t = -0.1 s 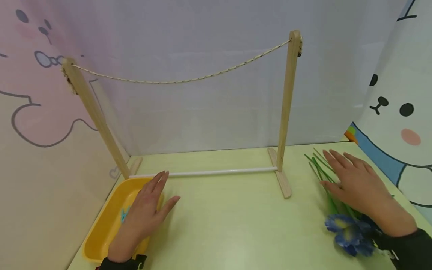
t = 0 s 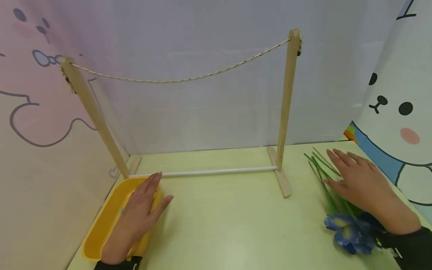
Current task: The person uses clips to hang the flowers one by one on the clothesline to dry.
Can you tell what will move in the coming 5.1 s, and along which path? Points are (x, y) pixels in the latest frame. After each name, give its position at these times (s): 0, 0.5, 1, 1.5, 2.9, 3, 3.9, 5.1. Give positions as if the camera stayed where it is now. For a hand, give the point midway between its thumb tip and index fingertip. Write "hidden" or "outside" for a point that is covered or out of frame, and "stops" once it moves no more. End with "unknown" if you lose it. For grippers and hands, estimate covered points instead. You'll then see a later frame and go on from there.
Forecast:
blue rose: (369, 219) (369, 219) (369, 219) (369, 219) (341, 184) (336, 178) (304, 174) (288, 177)
yellow clothespin: (142, 221) (142, 221) (142, 221) (142, 221) (142, 221) (142, 221) (140, 223) (141, 208)
left hand: (165, 186) (145, 199) (147, 210) (144, 215) (138, 212) (142, 212) (141, 223) (142, 206)
right hand: (326, 168) (355, 178) (360, 187) (364, 193) (341, 160) (337, 160) (308, 165) (289, 165)

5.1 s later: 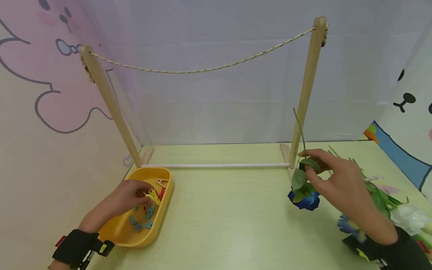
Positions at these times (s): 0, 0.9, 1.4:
blue rose: (304, 175) (282, 166) (275, 154)
yellow clothespin: (154, 197) (184, 160) (208, 134)
left hand: (154, 195) (182, 160) (206, 134)
right hand: (303, 163) (282, 157) (277, 140)

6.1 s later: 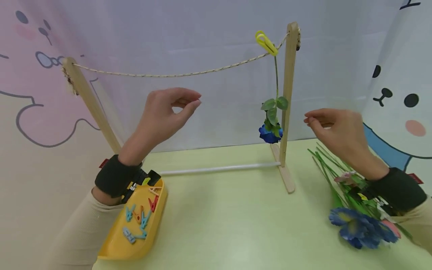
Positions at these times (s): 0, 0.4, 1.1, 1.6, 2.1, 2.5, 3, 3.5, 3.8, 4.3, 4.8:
light blue iris flower: (355, 220) (355, 220) (355, 220) (355, 220) (355, 220) (355, 220) (349, 221) (349, 221) (349, 221) (348, 222) (336, 219)
left hand: (198, 102) (176, 136) (156, 174) (148, 199) (149, 201) (150, 202) (149, 201) (151, 205) (153, 205) stops
right hand: (308, 118) (321, 144) (324, 180) (327, 191) (329, 190) (329, 186) (330, 184) (329, 184) (329, 184) (328, 182) (316, 181)

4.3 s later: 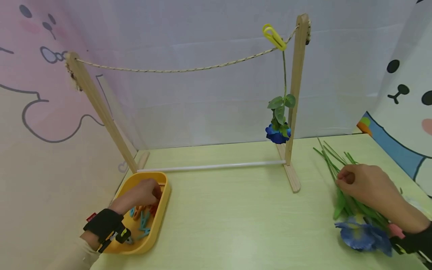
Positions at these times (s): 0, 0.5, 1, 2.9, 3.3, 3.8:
light blue iris flower: (356, 225) (344, 222) (333, 221) hidden (262, 172) (258, 153)
red clothespin: (156, 201) (157, 200) (156, 200) (152, 165) (179, 146) (207, 109)
left hand: (158, 201) (158, 199) (160, 203) (155, 170) (179, 144) (204, 108)
right hand: (335, 183) (323, 181) (311, 188) unknown

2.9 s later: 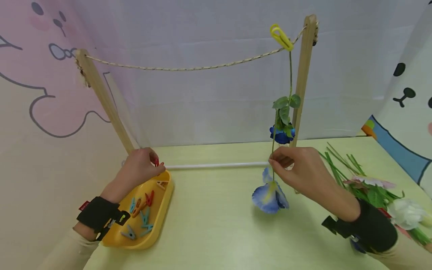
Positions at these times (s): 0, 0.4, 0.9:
light blue iris flower: hidden (266, 171) (263, 152)
red clothespin: (157, 162) (184, 143) (214, 108)
left hand: (159, 167) (184, 141) (210, 107)

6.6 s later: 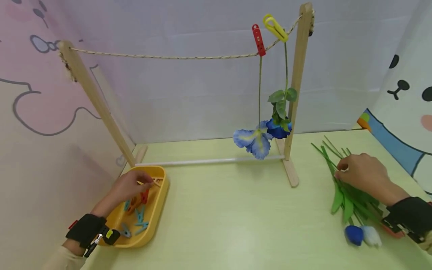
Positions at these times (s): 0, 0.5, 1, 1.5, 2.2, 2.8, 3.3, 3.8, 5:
pink tulip: (375, 211) (375, 211) (375, 211) (373, 209) (374, 206) (372, 198) (346, 184) hidden (248, 131)
beige clothespin: (157, 181) (158, 181) (161, 183) (161, 185) (159, 183) (157, 182) (146, 173) (155, 152) (200, 83)
left hand: (152, 183) (154, 180) (159, 185) (164, 191) (164, 192) (158, 184) (152, 172) (156, 149) (199, 78)
right hand: (334, 174) (331, 174) (331, 170) (335, 173) (336, 168) (339, 165) (324, 166) unknown

